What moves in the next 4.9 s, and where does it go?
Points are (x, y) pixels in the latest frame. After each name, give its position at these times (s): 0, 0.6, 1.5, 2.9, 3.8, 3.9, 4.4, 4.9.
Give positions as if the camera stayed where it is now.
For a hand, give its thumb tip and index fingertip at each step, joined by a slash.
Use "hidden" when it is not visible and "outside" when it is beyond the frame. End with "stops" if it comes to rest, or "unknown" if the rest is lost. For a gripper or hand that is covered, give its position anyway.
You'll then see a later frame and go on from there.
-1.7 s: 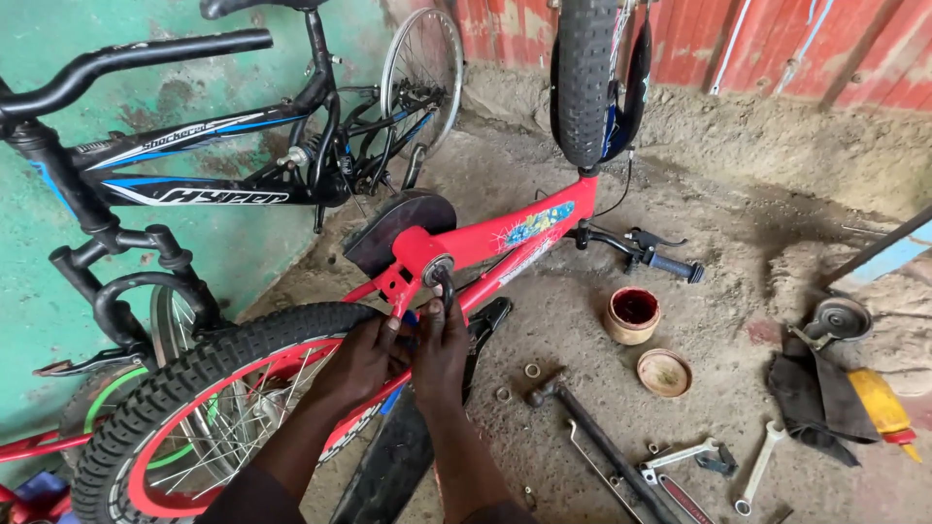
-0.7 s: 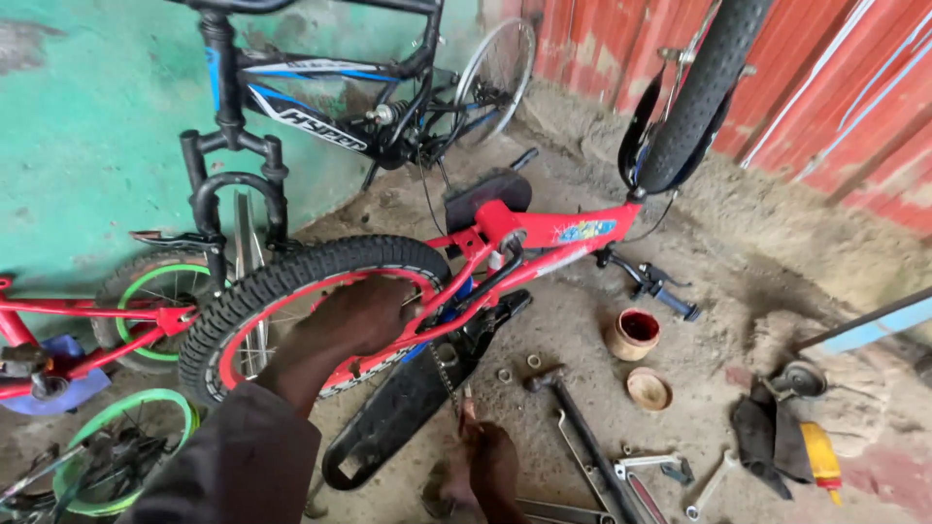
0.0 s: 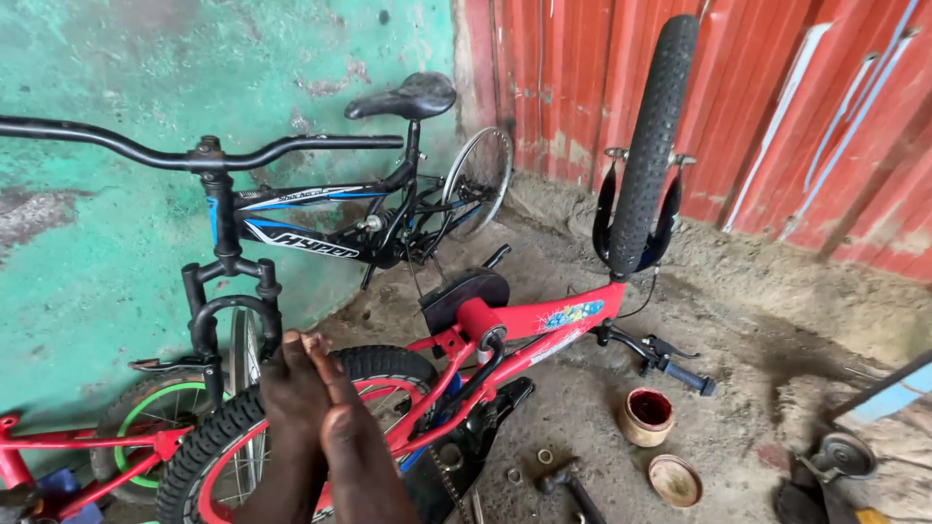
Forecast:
reddish rag: (317, 346) (410, 386) stops
black crank arm: (482, 374) (462, 372) (474, 362) (467, 375) stops
left hand: (292, 337)/(326, 352) (454, 400)/(449, 375) (448, 394)/(450, 382) (461, 396)/(461, 384) stops
right hand: (360, 410)/(329, 368) (477, 350)/(479, 330) (469, 357)/(475, 345) (477, 351)/(487, 328) (477, 349)/(489, 335) (477, 350)/(491, 347) (482, 352)/(494, 335) (481, 347)/(492, 338)

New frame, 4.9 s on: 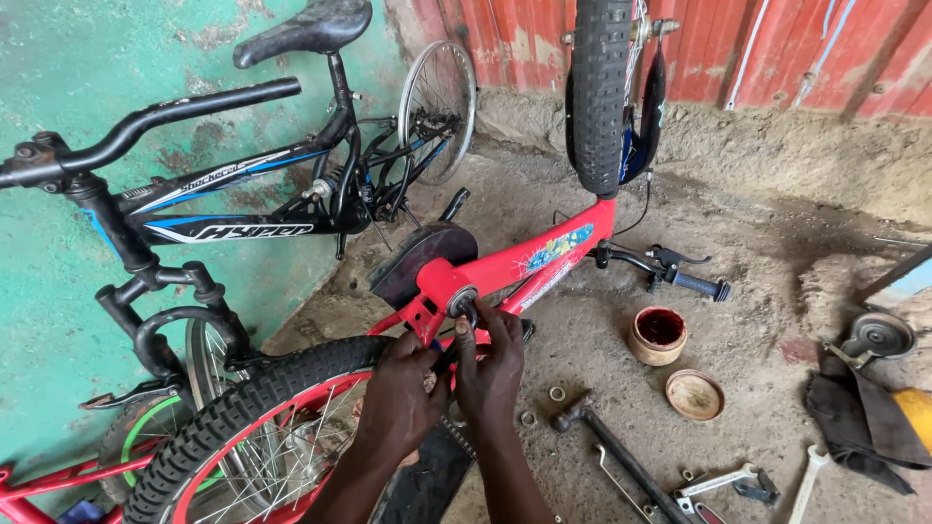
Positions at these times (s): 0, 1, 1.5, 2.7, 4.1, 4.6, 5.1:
black crank arm: (447, 354) (450, 358) (448, 353) hidden (464, 338) (452, 350) (448, 350)
right hand: (458, 325)/(473, 309) (461, 322)/(464, 300) (457, 323)/(468, 300) (455, 333)/(460, 301) (479, 356)/(464, 336) (466, 337)/(459, 304) (465, 324)/(466, 300)

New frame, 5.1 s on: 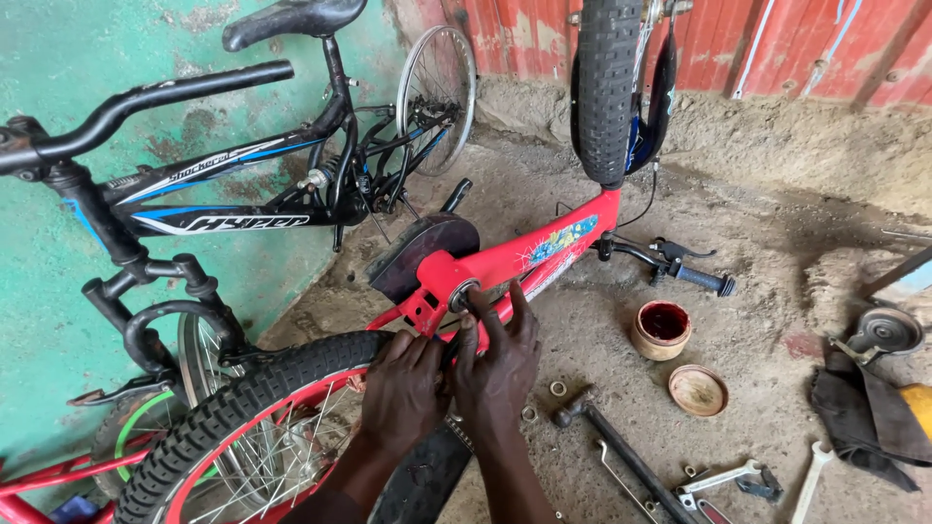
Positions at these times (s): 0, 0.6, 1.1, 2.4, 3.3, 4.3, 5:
black crank arm: (451, 346) (461, 344) (463, 329) stops
left hand: (449, 370)/(441, 360) (454, 371)/(447, 354) (453, 366)/(442, 351) (455, 368)/(447, 340) (453, 371)/(445, 345) stops
right hand: (469, 320)/(471, 296) (467, 322)/(457, 296) (501, 320)/(492, 290) (494, 363)/(479, 342) (493, 335)/(477, 295) (499, 340)/(490, 294) (499, 345)/(480, 313)

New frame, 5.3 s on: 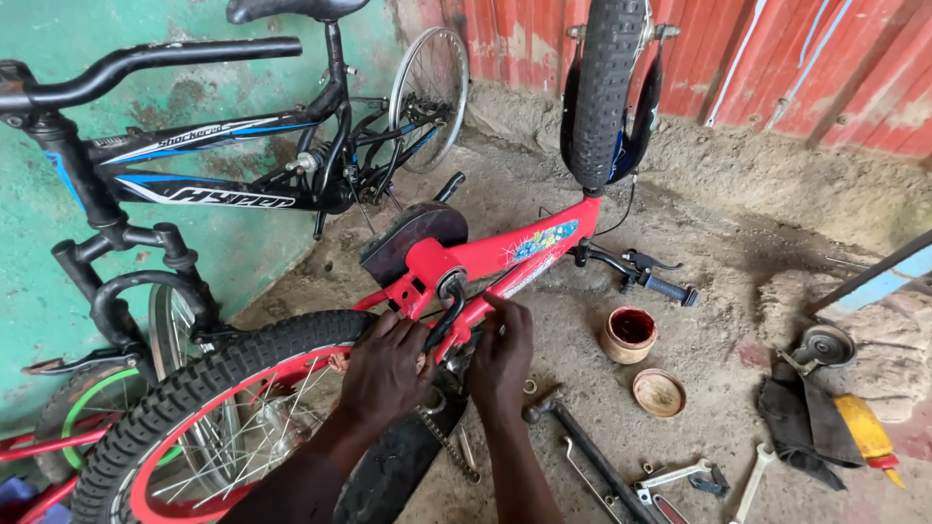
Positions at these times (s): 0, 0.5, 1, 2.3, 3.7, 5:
right hand: (489, 328)/(475, 306) (475, 317)/(455, 279) (471, 331)/(457, 305) (480, 322)/(474, 292) (476, 320)/(463, 284) (452, 332)/(450, 287)

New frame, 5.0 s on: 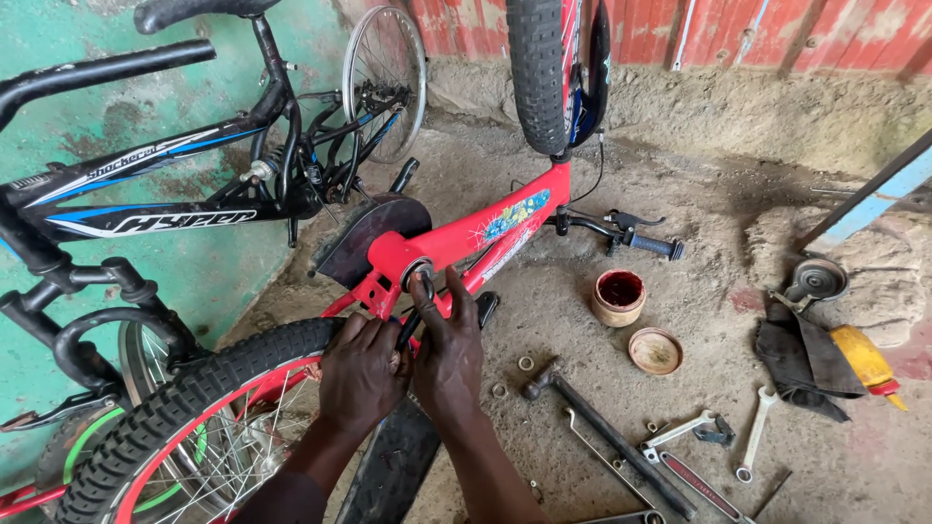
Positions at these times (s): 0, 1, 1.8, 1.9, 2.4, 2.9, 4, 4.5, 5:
right hand: (423, 326)/(413, 280) (451, 311)/(436, 270) (422, 338)/(410, 323) (433, 336)/(425, 318) (446, 302)/(433, 267) (444, 297)/(429, 277) (430, 302)/(433, 281) (447, 325)/(419, 284) (452, 320)/(433, 289)

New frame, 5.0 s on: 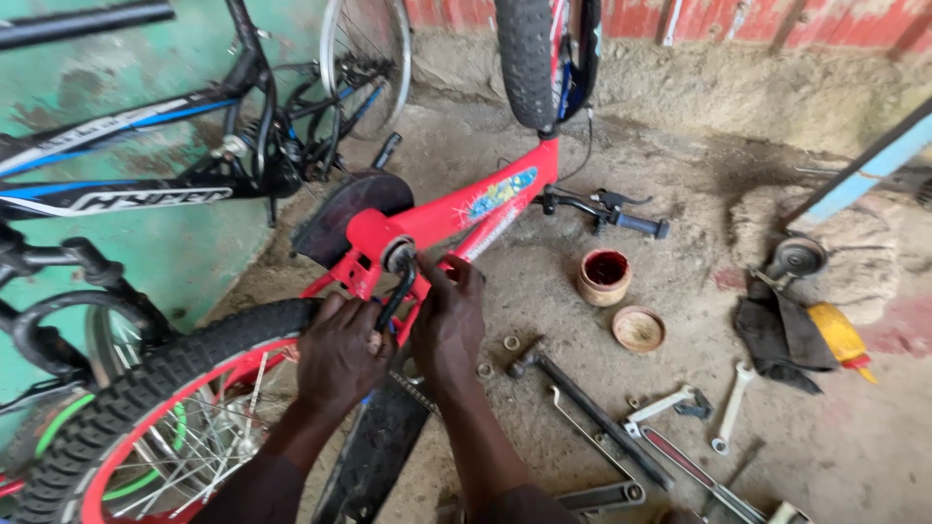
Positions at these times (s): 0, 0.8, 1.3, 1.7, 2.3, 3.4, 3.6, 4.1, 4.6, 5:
black crank arm: (398, 295) (403, 269) (405, 275) (400, 281) (391, 273) (399, 285) stops
dark metal hammer: (591, 408) (591, 408) (549, 408) (513, 407) (513, 407) (513, 407) (513, 407) (513, 407) (513, 407) hidden
thin metal nail: hidden outside outside outside hidden (387, 231) (378, 229) (398, 230) stops
left hand: (383, 329)/(378, 318) (390, 307)/(377, 287) (397, 315)/(379, 279) (385, 315)/(371, 287) (381, 315)/(371, 296) (384, 317)/(378, 313) stops
right hand: (432, 297)/(412, 264) (632, 405)/(651, 404) (589, 395)/(596, 397) outside unknown

